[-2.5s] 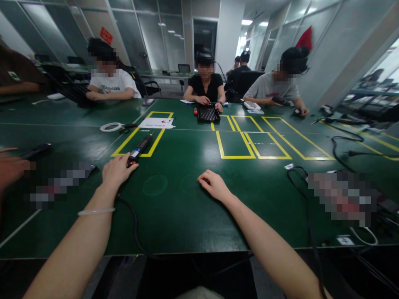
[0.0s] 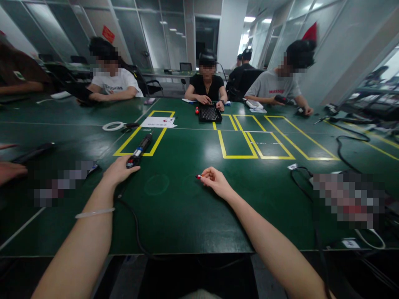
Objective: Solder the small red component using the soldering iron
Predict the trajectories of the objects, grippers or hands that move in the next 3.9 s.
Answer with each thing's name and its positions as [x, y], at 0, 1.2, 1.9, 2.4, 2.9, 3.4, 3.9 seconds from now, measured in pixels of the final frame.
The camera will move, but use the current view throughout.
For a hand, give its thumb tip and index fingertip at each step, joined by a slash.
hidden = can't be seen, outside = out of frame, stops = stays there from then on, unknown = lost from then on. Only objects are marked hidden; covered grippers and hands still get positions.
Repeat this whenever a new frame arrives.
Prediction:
black and blue corded soldering tool: [139, 152] [203, 167] [205, 164] [160, 152] [134, 152] stops
small red component: [199, 177] [196, 181] hidden hidden hidden [162, 161] hidden
left hand: [139, 166]/[133, 156] [196, 187]/[198, 170] [198, 183]/[199, 167] [158, 165]/[154, 153] [137, 165]/[128, 159] [162, 154]/[164, 156] [198, 180]/[203, 174]
right hand: [200, 179]/[203, 176] [199, 185]/[199, 184] [199, 181]/[197, 178] [202, 181]/[199, 177] [201, 182]/[198, 178] [201, 182]/[198, 179] [194, 189]/[194, 183]

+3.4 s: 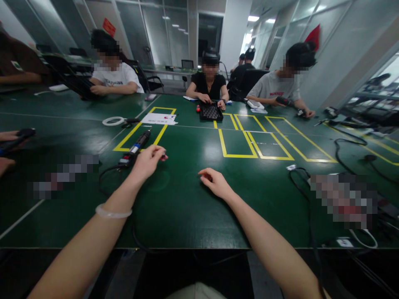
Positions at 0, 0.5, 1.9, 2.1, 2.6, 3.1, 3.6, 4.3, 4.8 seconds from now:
black and blue corded soldering tool: [137, 148] [137, 148] [137, 148] [137, 148] [137, 148] [139, 149] [167, 153] [202, 166] [204, 167]
small red component: [164, 157] hidden [199, 175] [199, 177] [200, 176] [199, 176] [199, 176] [196, 180] [195, 179]
left hand: [165, 150]/[167, 152] [199, 177]/[204, 171] [197, 172]/[197, 176] [199, 175]/[199, 176] [153, 156]/[144, 149] [145, 161]/[135, 154] [168, 169]/[162, 157] [194, 187]/[198, 171] [196, 187]/[200, 170]
right hand: [202, 179]/[199, 176] [196, 185]/[195, 180] [203, 175]/[201, 173] [201, 179]/[202, 175] [201, 178]/[203, 174] [201, 179]/[203, 176] [200, 179]/[202, 176] [199, 184]/[198, 184] [199, 182]/[196, 182]

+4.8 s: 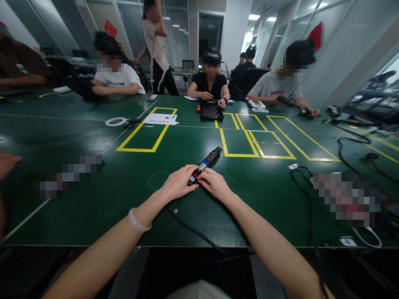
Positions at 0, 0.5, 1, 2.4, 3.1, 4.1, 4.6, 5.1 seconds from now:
black and blue corded soldering tool: [204, 165] [205, 163] [166, 148] [142, 147] [142, 147] [140, 147] [158, 149] [189, 156]
left hand: [198, 185]/[201, 169] [198, 179]/[199, 165] [165, 159]/[160, 150] [202, 171]/[205, 171] [202, 175]/[202, 173] [143, 161]/[135, 152] [161, 165]/[154, 153] [186, 176]/[184, 162]
right hand: [200, 181]/[197, 181] [203, 177]/[201, 179] [204, 177]/[202, 179] [200, 182]/[200, 174] [202, 176]/[203, 172] [201, 178]/[203, 174] stops

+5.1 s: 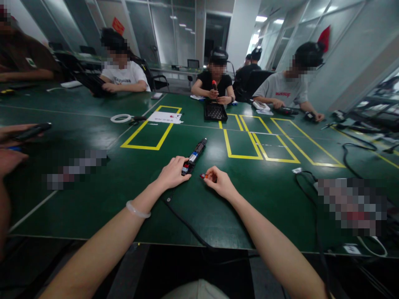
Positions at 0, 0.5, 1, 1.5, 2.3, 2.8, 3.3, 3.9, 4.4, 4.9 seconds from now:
black and blue corded soldering tool: [195, 155] [207, 165] [208, 165] [209, 163] [161, 143] [149, 143] stops
small red component: [203, 176] [202, 177] [201, 177] [202, 177] hidden hidden [187, 169] [208, 173] [205, 173] [203, 174]
left hand: [190, 175]/[189, 161] [199, 184]/[203, 168] [200, 184]/[204, 168] [204, 179]/[204, 167] [159, 156]/[153, 147] [149, 151]/[144, 152] [191, 161]/[195, 160] [206, 176]/[209, 171] [206, 176]/[206, 173] [153, 156]/[141, 147]
right hand: [205, 180]/[206, 177] [204, 182]/[206, 179] [205, 180]/[203, 180] [207, 177]/[204, 176] [209, 177]/[207, 178] [209, 177]/[207, 179] [207, 178]/[205, 177] [208, 172]/[209, 179] [206, 177]/[207, 173] [206, 176]/[207, 174]

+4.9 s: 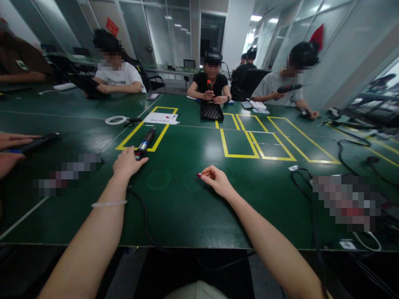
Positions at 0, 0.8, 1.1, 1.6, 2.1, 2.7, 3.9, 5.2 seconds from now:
black and blue corded soldering tool: [144, 145] [173, 152] [195, 160] [207, 166] [208, 166] [202, 160] [141, 146] [141, 147]
left hand: [148, 158]/[136, 149] [172, 167]/[169, 154] [189, 177]/[190, 161] [198, 185]/[202, 167] [203, 182]/[203, 167] [190, 173]/[189, 160] [138, 155]/[134, 154] [137, 154]/[131, 152]

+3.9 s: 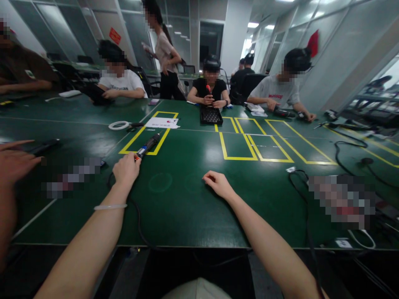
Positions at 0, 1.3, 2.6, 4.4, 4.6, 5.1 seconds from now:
black and blue corded soldering tool: [144, 149] [144, 150] [146, 153] [148, 152] [151, 152] [182, 159]
left hand: [141, 158]/[137, 157] [140, 158]/[134, 155] [201, 171]/[204, 169] [146, 165]/[142, 155] [152, 165]/[147, 155] [181, 175]/[178, 162]

